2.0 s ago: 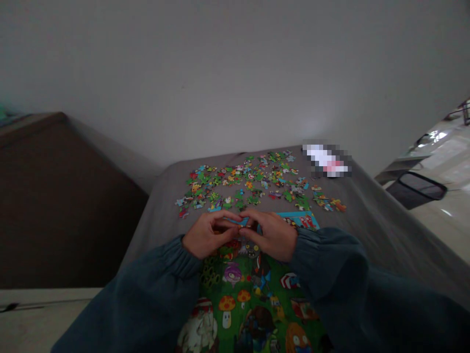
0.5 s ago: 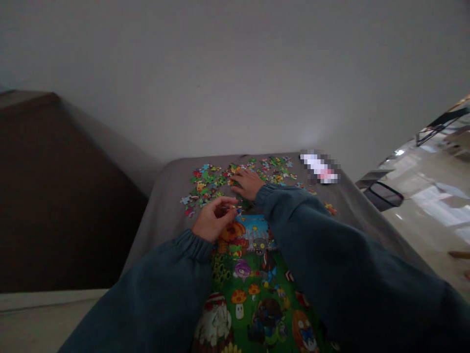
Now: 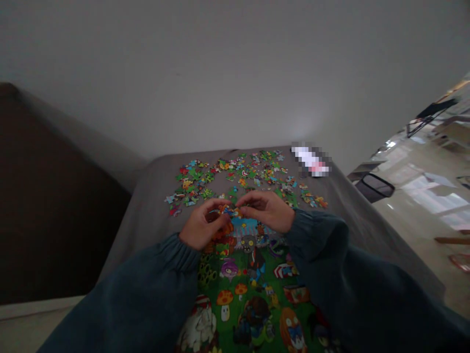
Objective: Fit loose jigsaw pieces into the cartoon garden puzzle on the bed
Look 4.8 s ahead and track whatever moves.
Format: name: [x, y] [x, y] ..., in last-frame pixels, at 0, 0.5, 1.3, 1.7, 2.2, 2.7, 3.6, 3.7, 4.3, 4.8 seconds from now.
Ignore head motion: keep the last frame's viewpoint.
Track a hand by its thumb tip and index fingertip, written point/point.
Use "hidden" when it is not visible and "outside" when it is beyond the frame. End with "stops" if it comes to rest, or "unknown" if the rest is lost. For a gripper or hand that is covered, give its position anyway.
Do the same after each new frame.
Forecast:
orange and blue jigsaw piece: [229, 212] [238, 219] [241, 224] [255, 236] [253, 237] [250, 228] [249, 235] stops
green and orange jigsaw piece: [235, 206] [242, 213] [247, 219] [259, 229] [254, 231] [251, 219] [245, 230] [245, 229] [245, 222] [244, 222]
left hand: [236, 216]/[230, 206] [247, 224]/[239, 219] [245, 228]/[240, 216] [251, 240]/[252, 230] [252, 242]/[249, 229] [253, 236]/[247, 224] [251, 241]/[251, 228] [251, 240]/[250, 227] [253, 232]/[246, 224] [253, 232]/[246, 227]
right hand: [236, 209]/[234, 207] [241, 217]/[239, 210] [244, 227]/[243, 219] [263, 237]/[257, 228] [261, 233]/[250, 228] [258, 221]/[249, 216] [257, 230]/[242, 226] [256, 231]/[241, 225] [249, 230]/[245, 220] [249, 231]/[246, 223]

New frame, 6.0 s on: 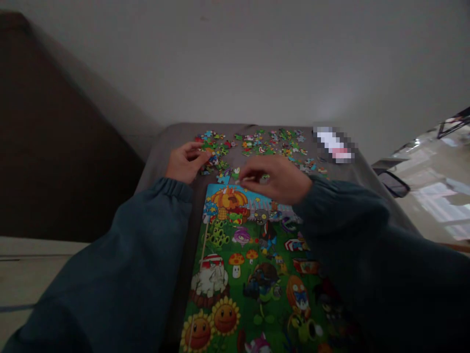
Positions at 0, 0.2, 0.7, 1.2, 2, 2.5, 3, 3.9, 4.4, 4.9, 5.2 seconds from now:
orange and blue jigsaw piece: [212, 157] [217, 159] [220, 161] [222, 163] [221, 165] stops
green and orange jigsaw piece: [206, 150] [211, 152] [214, 154] [218, 155] [218, 156] stops
brown and white jigsaw piece: [241, 181] [238, 266] [222, 310] [216, 307] [216, 305] [213, 299] [213, 300] [210, 298] stops
left hand: [213, 153]/[207, 148] [216, 156]/[211, 151] [220, 159]/[215, 153] [222, 161]/[218, 156] [222, 162]/[218, 156] [223, 164]/[218, 157] stops
right hand: [240, 183]/[239, 183] [245, 274]/[237, 274] outside outside/[216, 329] outside/[218, 334] [213, 335]/[207, 319] [212, 338]/[208, 320] [216, 325]/[211, 315] [218, 326]/[212, 317] [218, 323]/[212, 317] [219, 322]/[213, 316]

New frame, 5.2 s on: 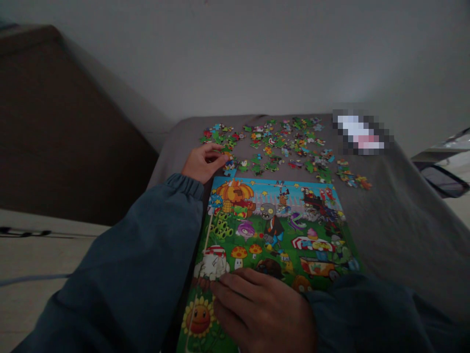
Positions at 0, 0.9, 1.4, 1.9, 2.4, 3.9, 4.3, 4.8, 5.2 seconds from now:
orange and blue jigsaw piece: [229, 160] [229, 160] [228, 161] [228, 161] [228, 161] [236, 169] [234, 168] [223, 157] [184, 135]
green and orange jigsaw piece: [226, 150] [226, 151] [225, 151] [226, 151] [225, 151] [233, 159] [232, 156] [218, 147] [176, 126]
left hand: [230, 158]/[225, 151] [229, 158]/[226, 151] [230, 158]/[225, 151] [230, 158]/[225, 151] [229, 158]/[224, 151] [238, 164]/[233, 154] [239, 162]/[234, 154] [225, 150]/[216, 144] [185, 127]/[177, 127]
right hand: [215, 310]/[211, 303] [214, 316]/[210, 307] [215, 313]/[210, 304] [213, 309]/[210, 301] [212, 310]/[207, 298] [301, 171]/[294, 161] [297, 174]/[289, 163] stops

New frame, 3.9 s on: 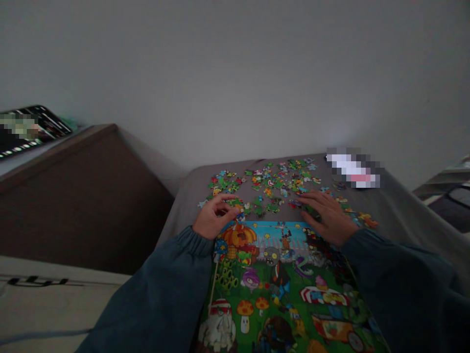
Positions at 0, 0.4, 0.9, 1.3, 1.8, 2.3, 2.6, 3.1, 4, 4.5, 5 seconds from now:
orange and blue jigsaw piece: [240, 215] [238, 214] [229, 204] [196, 186] [196, 187] [198, 186] [200, 184] [204, 183] [208, 184] stops
green and orange jigsaw piece: [237, 205] [235, 203] [224, 195] [191, 180] [191, 180] [193, 181] [194, 178] [199, 177] [203, 177] stops
green and red jigsaw piece: hidden hidden hidden hidden hidden [214, 182] [208, 182] [222, 288] [228, 295] [228, 299] [226, 301]
left hand: [241, 211]/[237, 199] [242, 209]/[238, 200] [229, 199]/[223, 192] [198, 181]/[191, 180] [197, 181]/[191, 179] [195, 181]/[193, 179] [196, 180]/[195, 177] [202, 179]/[200, 176] [205, 180]/[202, 177] stops
right hand: [303, 211]/[295, 200] [300, 214]/[291, 203] [300, 214]/[291, 204] [299, 214]/[291, 205] [297, 209]/[289, 201] [211, 186]/[215, 184] [210, 188]/[207, 185] [226, 296]/[217, 285] [230, 299]/[227, 292] [232, 308]/[228, 302] [233, 302]/[227, 304]

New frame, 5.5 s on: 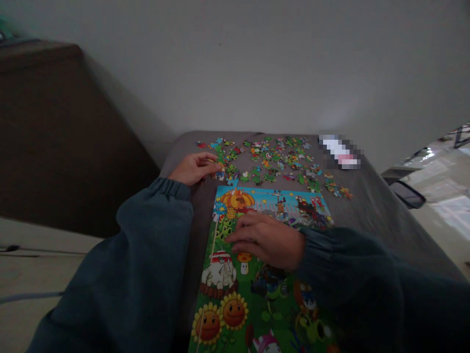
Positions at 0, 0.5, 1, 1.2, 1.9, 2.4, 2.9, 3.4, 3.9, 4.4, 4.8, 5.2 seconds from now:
orange and blue jigsaw piece: [220, 173] [230, 181] [250, 202] [248, 198] [239, 181] [238, 178] [239, 178] [239, 179] [239, 178] [219, 154] [210, 150] [211, 149]
green and orange jigsaw piece: [218, 163] [229, 172] [251, 193] [248, 189] [238, 171] [236, 168] [236, 169] [236, 170] [237, 169] [213, 145] [202, 141] [204, 141]
left hand: [222, 167]/[219, 163] [230, 184]/[232, 171] [251, 200]/[252, 185] [250, 195]/[247, 182] [241, 178]/[233, 172] [240, 175]/[233, 170] [242, 175]/[234, 169] [241, 176]/[234, 168] [243, 174]/[234, 167] [220, 153]/[212, 143] [211, 148]/[199, 137] [212, 148]/[198, 139]
right hand: [232, 250]/[226, 246] [302, 183]/[293, 180] [301, 196]/[293, 193] [296, 212]/[286, 210] [296, 199]/[288, 201] [296, 199]/[287, 200] [297, 200]/[288, 201] [297, 199]/[288, 201] [297, 200]/[288, 201] [297, 199]/[288, 200] [327, 175]/[322, 169] [312, 176]/[308, 168]

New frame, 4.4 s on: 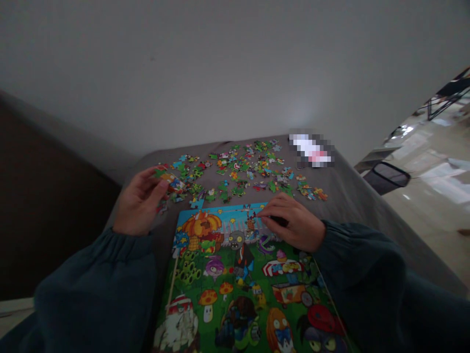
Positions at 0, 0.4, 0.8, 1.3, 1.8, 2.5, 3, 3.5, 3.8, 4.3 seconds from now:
orange and blue jigsaw piece: [173, 181] [162, 179] [163, 177] [150, 173] [154, 174] [159, 174] [163, 178] [167, 179] [152, 173] [154, 169]
green and orange jigsaw piece: [162, 174] [149, 171] [151, 170] [136, 168] [141, 168] [147, 168] [152, 171] [156, 173] [139, 168] [140, 166]
sky blue jigsaw piece: [197, 204] [197, 204] [197, 204] [197, 204] [197, 204] [197, 204] [197, 204] [197, 204] [197, 204] [214, 191]
left hand: [170, 182]/[164, 170] [159, 178]/[148, 166] [159, 177]/[147, 168] [146, 173]/[134, 168] [152, 174]/[138, 168] [155, 175]/[143, 169] [159, 177]/[148, 170] [162, 179]/[152, 172] [146, 174]/[135, 167] [147, 171]/[136, 166]
right hand: [263, 218]/[256, 219] [297, 182]/[292, 175] [286, 182]/[282, 173] [286, 183]/[284, 180] [287, 184]/[285, 181] [285, 191]/[281, 189] [290, 180]/[285, 178] [275, 185]/[267, 179] [208, 203]/[191, 203] [215, 195]/[211, 189]

